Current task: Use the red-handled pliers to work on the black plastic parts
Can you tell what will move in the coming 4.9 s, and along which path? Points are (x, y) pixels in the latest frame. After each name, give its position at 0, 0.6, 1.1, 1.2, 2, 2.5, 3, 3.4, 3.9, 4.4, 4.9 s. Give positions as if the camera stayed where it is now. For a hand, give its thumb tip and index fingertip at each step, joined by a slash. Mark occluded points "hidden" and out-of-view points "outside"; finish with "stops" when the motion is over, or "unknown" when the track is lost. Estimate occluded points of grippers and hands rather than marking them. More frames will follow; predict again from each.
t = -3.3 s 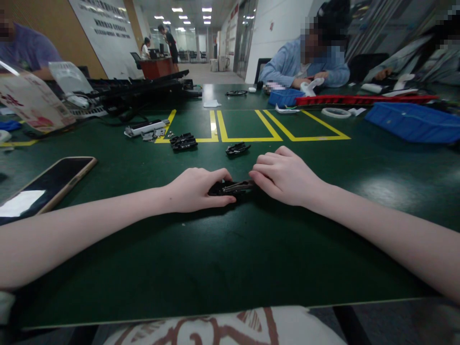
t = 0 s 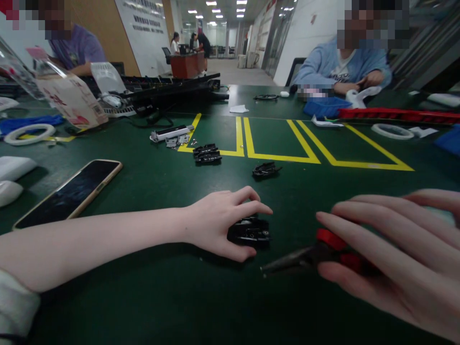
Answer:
red-handled pliers: (320, 253) (296, 218) (282, 222) (280, 222) (277, 220) (278, 213) (281, 213) (282, 227) stops
black plastic part: (249, 231) (249, 231) (247, 229) (246, 229) (248, 223) (248, 223) (247, 222) (248, 232) (253, 234) stops
left hand: (255, 254)/(272, 212) (250, 248)/(265, 207) (250, 240)/(245, 217) (249, 240)/(245, 217) (253, 234)/(250, 211) (254, 248)/(257, 207) (252, 232)/(254, 212) (253, 242)/(245, 222) (257, 260)/(244, 221) (258, 256)/(245, 222) (257, 255)/(245, 223)
right hand: (319, 262)/(311, 230) (297, 215)/(299, 212) (282, 219)/(291, 219) (281, 219)/(290, 219) (281, 212)/(288, 219) (287, 201)/(284, 210) (291, 200)/(288, 211) (291, 211)/(288, 224) (296, 214)/(292, 223) stops

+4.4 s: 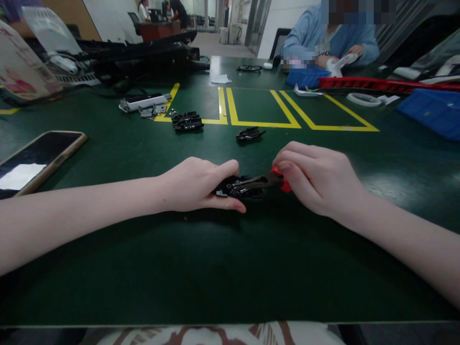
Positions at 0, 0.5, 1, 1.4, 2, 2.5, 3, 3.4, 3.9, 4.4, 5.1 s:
red-handled pliers: (270, 181) (268, 181) (270, 182) (270, 183) (269, 181) (293, 156) (301, 146) (302, 150) (276, 174) (270, 178) (271, 185)
black plastic part: (239, 189) (239, 189) (239, 189) (239, 188) (238, 184) (239, 180) (245, 140) stops
black plastic part: (188, 126) (188, 126) (188, 126) (188, 126) (188, 126) (188, 126) (188, 126) (189, 126) (190, 126) (192, 141) (225, 200)
left hand: (244, 210)/(231, 182) (243, 209)/(231, 183) (240, 208)/(230, 181) (240, 207)/(230, 181) (242, 201)/(230, 179) (243, 190)/(236, 170) (255, 149)/(244, 140) (237, 131)/(226, 116) (194, 136)/(188, 126) (191, 150)/(193, 146) (215, 214)/(222, 188)
right hand: (278, 162)/(273, 175) (277, 161)/(273, 175) (278, 163)/(276, 175) (275, 165)/(274, 176) (276, 161)/(277, 173) (309, 134)/(300, 153) (323, 125)/(312, 144) (317, 130)/(308, 150) (284, 157)/(284, 173) (276, 162)/(278, 176) (260, 194)/(273, 176)

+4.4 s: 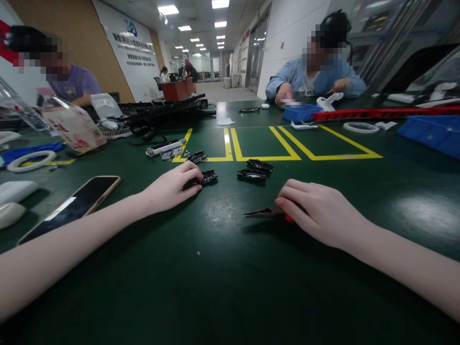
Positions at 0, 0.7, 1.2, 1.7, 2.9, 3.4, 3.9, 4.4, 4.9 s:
red-handled pliers: (272, 212) (274, 219) (271, 222) (270, 226) (264, 219) (268, 198) stops
black plastic part: (202, 179) (232, 235) (228, 236) (227, 243) (231, 226) (239, 200) stops
left hand: (201, 187)/(202, 183) (224, 249)/(229, 223) (238, 252)/(238, 225) (234, 255)/(239, 233) (243, 239)/(235, 215) (251, 213)/(245, 195) (250, 209)/(245, 193) stops
right hand: (275, 198)/(281, 209) (264, 228)/(275, 209) (263, 234)/(266, 210) (263, 238)/(265, 214) (258, 228)/(265, 216) (263, 207)/(275, 202) (262, 207)/(277, 201) (262, 206)/(278, 202) (261, 206)/(274, 201)

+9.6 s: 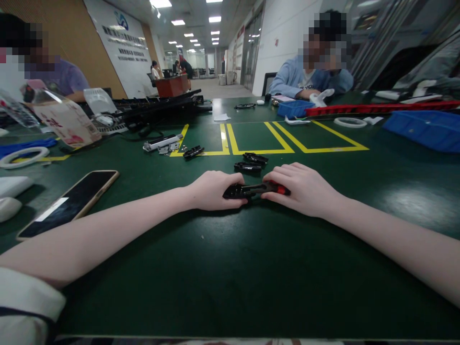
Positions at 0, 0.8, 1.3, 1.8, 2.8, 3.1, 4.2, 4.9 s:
left hand: (245, 201)/(241, 190) (247, 205)/(248, 177) unknown
right hand: (261, 194)/(265, 186) (260, 194)/(267, 188) (262, 192)/(267, 185) (262, 193)/(266, 187) (261, 196)/(266, 188) (260, 197)/(264, 189) (259, 200)/(266, 194) (258, 200)/(270, 197)

